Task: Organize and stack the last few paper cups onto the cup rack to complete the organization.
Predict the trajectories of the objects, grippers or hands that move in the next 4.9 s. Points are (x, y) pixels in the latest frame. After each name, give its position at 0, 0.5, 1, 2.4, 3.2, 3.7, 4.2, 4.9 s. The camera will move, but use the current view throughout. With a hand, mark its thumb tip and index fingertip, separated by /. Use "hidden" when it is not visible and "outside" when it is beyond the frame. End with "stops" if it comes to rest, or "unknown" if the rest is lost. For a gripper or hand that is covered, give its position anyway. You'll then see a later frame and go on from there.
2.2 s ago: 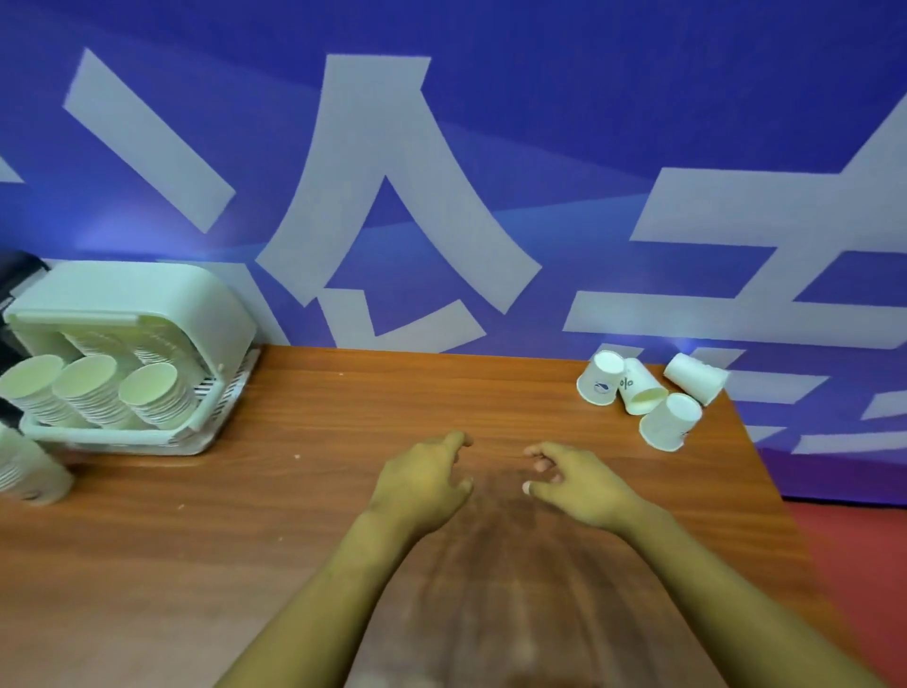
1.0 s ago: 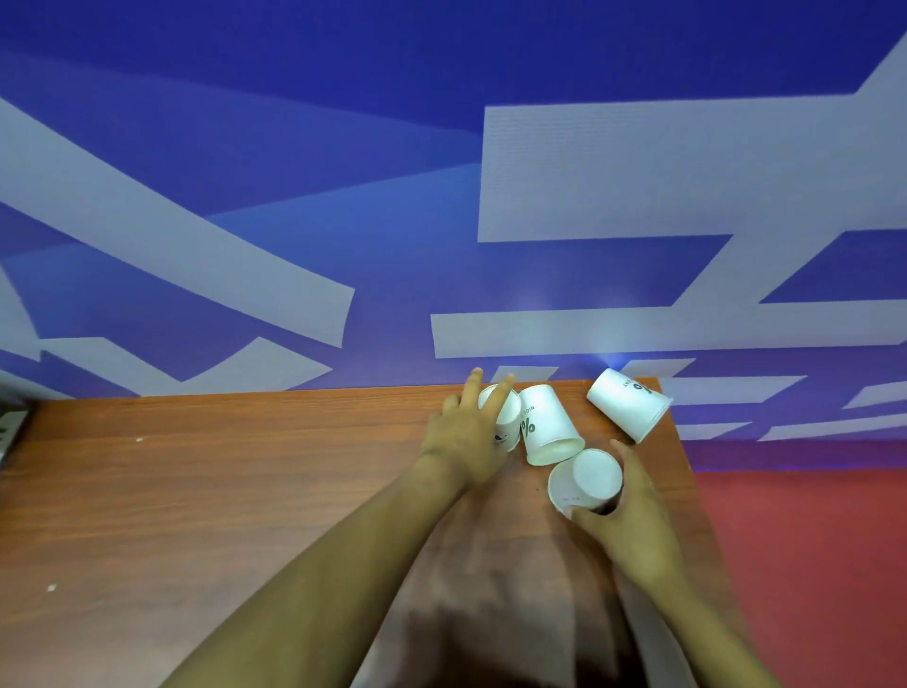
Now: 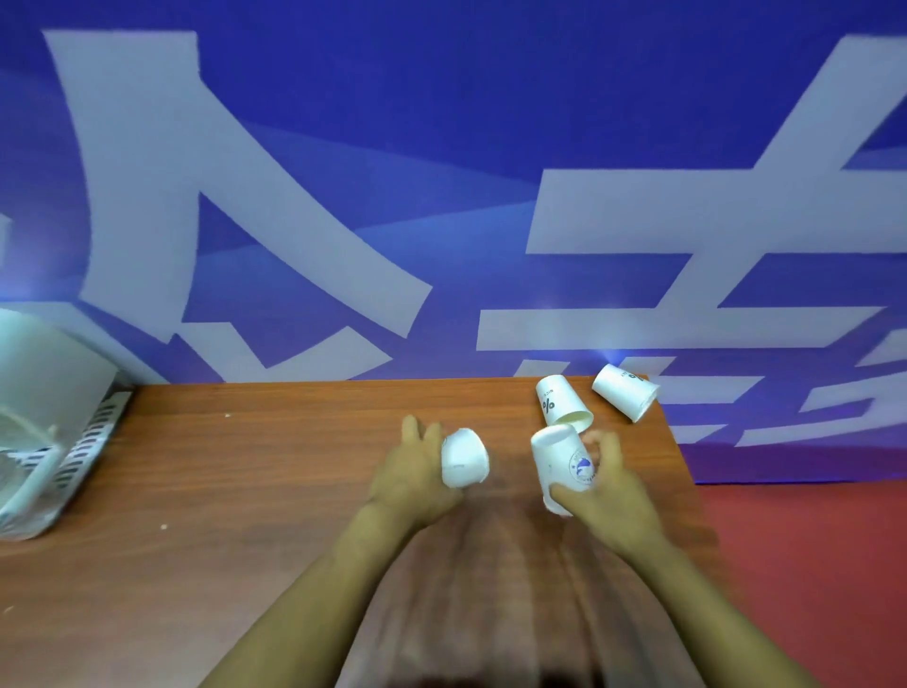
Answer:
white paper cup with blue logo: (462, 458) (358, 519) (164, 550) outside hidden hidden hidden hidden
white paper cup with blue logo: (563, 467) (465, 516) (264, 581) outside outside outside hidden hidden
left hand: (463, 488)/(444, 438) (370, 577)/(327, 471) (120, 628)/(115, 517) outside outside outside outside (161, 622)/(187, 556)
right hand: (552, 490)/(580, 444) (454, 539)/(487, 468) (251, 606)/(296, 518) outside outside outside outside (209, 639)/(238, 581)

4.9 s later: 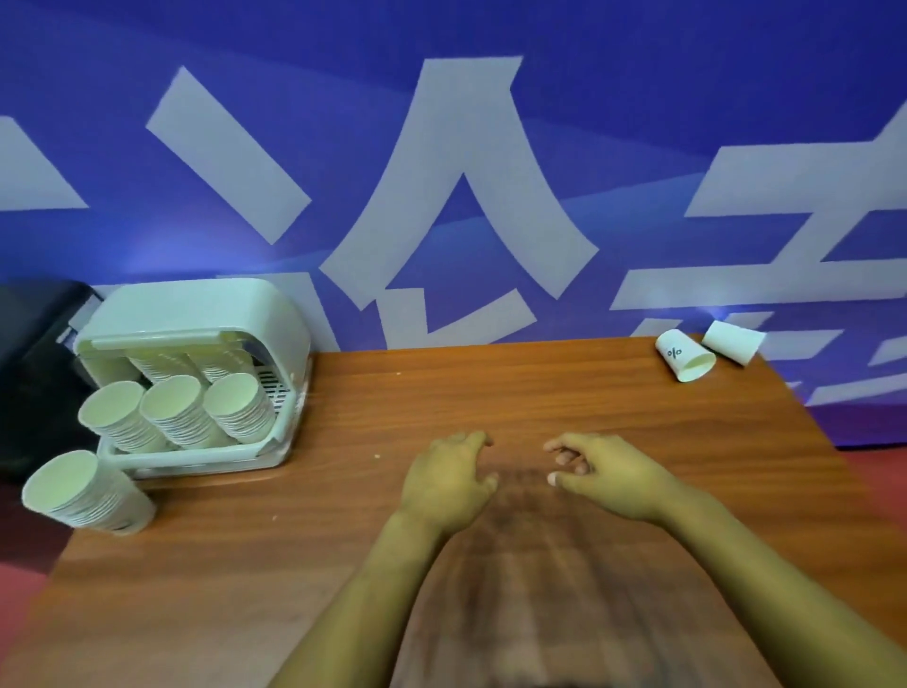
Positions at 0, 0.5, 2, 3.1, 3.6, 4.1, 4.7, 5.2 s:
white paper cup with percent sign: (685, 355) (685, 355) (697, 357) (677, 377) (543, 434) (382, 503) (249, 424) (204, 385)
white paper cup with percent sign: (734, 342) (734, 342) (734, 345) (727, 388) (620, 430) (478, 464) (428, 440) (342, 453)
left hand: (499, 473)/(493, 436) (535, 459)/(527, 430) (691, 354)/(720, 331) (706, 396)/(669, 342) (551, 456)/(527, 381) (392, 538)/(357, 459) (257, 440)/(237, 375) (212, 396)/(199, 348)
right hand: (546, 477)/(540, 449) (596, 484)/(587, 458) (750, 354)/(764, 322) (744, 393)/(741, 353) (619, 442)/(615, 381) (465, 488)/(460, 417) (401, 454)/(410, 398) (296, 460)/(327, 407)

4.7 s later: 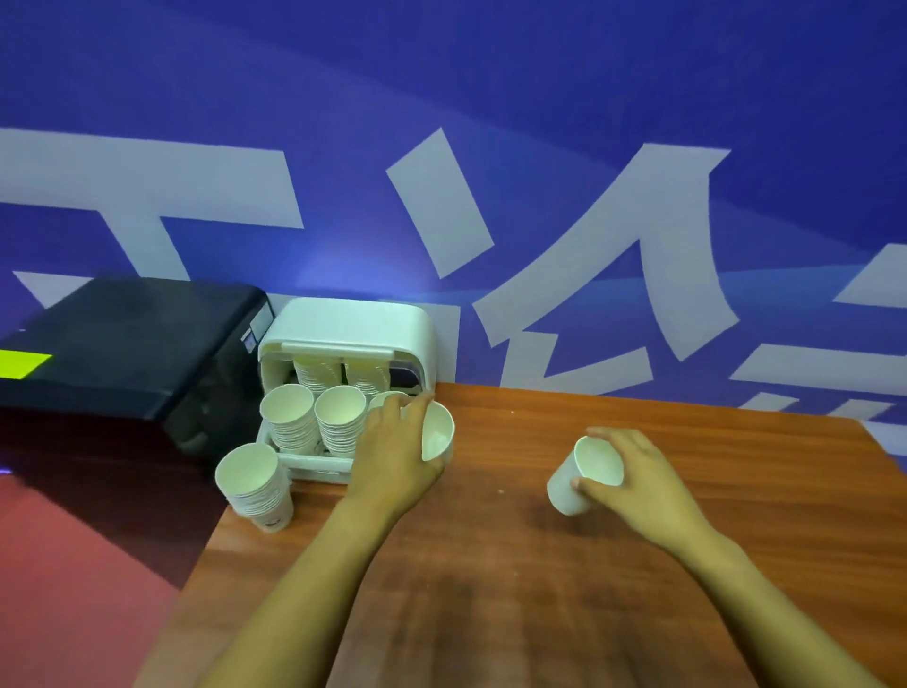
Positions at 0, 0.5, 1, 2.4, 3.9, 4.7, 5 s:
white paper cup with percent sign: (435, 433) (379, 389) (380, 399) hidden hidden hidden hidden
white paper cup with percent sign: (584, 475) (485, 467) (439, 417) hidden hidden hidden hidden
stack of wide paper cups: (255, 485) (255, 485) (255, 485) (255, 485) (275, 483) (379, 415) (388, 406)
left hand: (446, 448)/(430, 386) (388, 402)/(378, 356) (365, 422)/(358, 369) (283, 448)/(268, 395) (288, 476)/(277, 442) (381, 409)/(363, 385) (377, 406)/(377, 370)
right hand: (575, 484)/(582, 432) (471, 473)/(494, 428) (431, 425)/(444, 379) (370, 438)/(409, 411) (377, 441)/(380, 438) (340, 444)/(376, 398) (359, 430)/(390, 393)

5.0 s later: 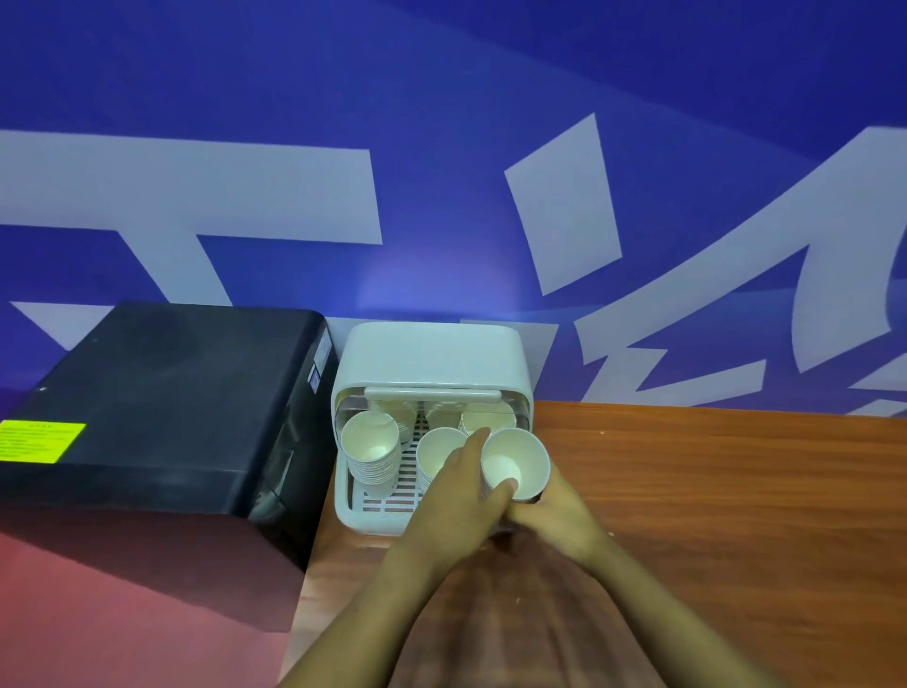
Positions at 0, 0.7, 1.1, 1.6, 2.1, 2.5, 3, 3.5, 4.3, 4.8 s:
stack of wide paper cups: (513, 467) (498, 472) (473, 475) (517, 463) (464, 458) (483, 462) (482, 456) (470, 435) (485, 447) (482, 446)
stack of white paper cups: (488, 421) (488, 421) (488, 421) (476, 415) (461, 414) stops
left hand: (515, 478)/(499, 426) (431, 484)/(442, 468) (454, 467)/(445, 434) (467, 454)/(446, 420) (465, 464)/(446, 413) (438, 489)/(441, 419) (444, 487)/(440, 417) (432, 486)/(432, 413) (430, 474)/(421, 405) (371, 454)/(388, 443)
right hand: (493, 509)/(507, 447) (483, 503)/(522, 441) (447, 492)/(463, 447) (458, 473)/(473, 448) (458, 474)/(467, 419) (473, 500)/(509, 430) (471, 486)/(503, 433) (453, 457)/(487, 410) (494, 475)/(491, 456) (500, 466)/(493, 472)

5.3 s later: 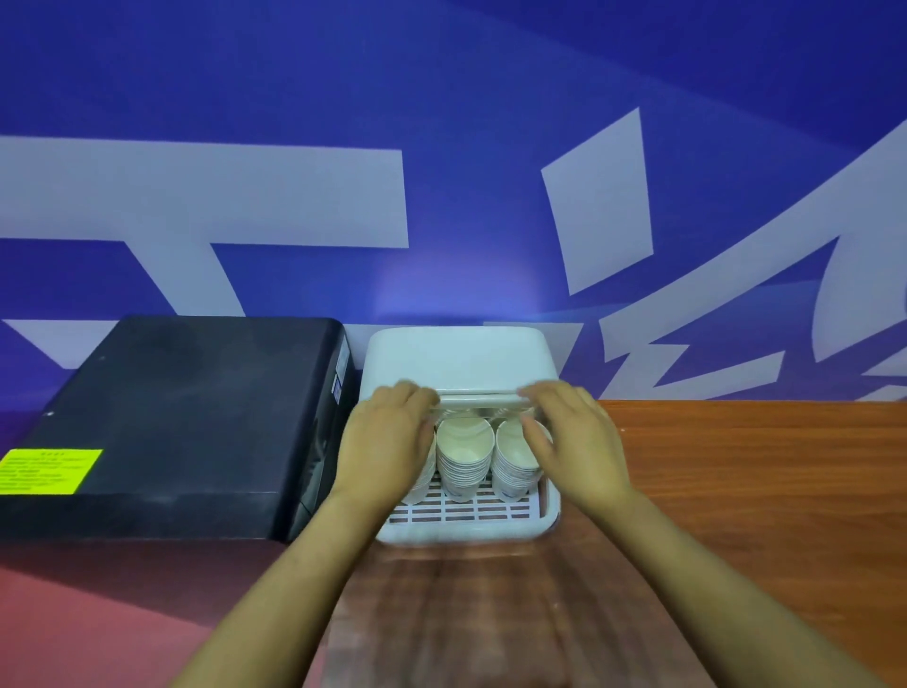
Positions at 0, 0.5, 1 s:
clear cup rack lid: (471, 400) (469, 443) (469, 527)
left hand: (429, 419)/(433, 404) (435, 438)/(438, 418) (434, 534)/(438, 509)
right hand: (525, 414)/(520, 393) (520, 460)/(508, 447) (506, 538)/(500, 519)

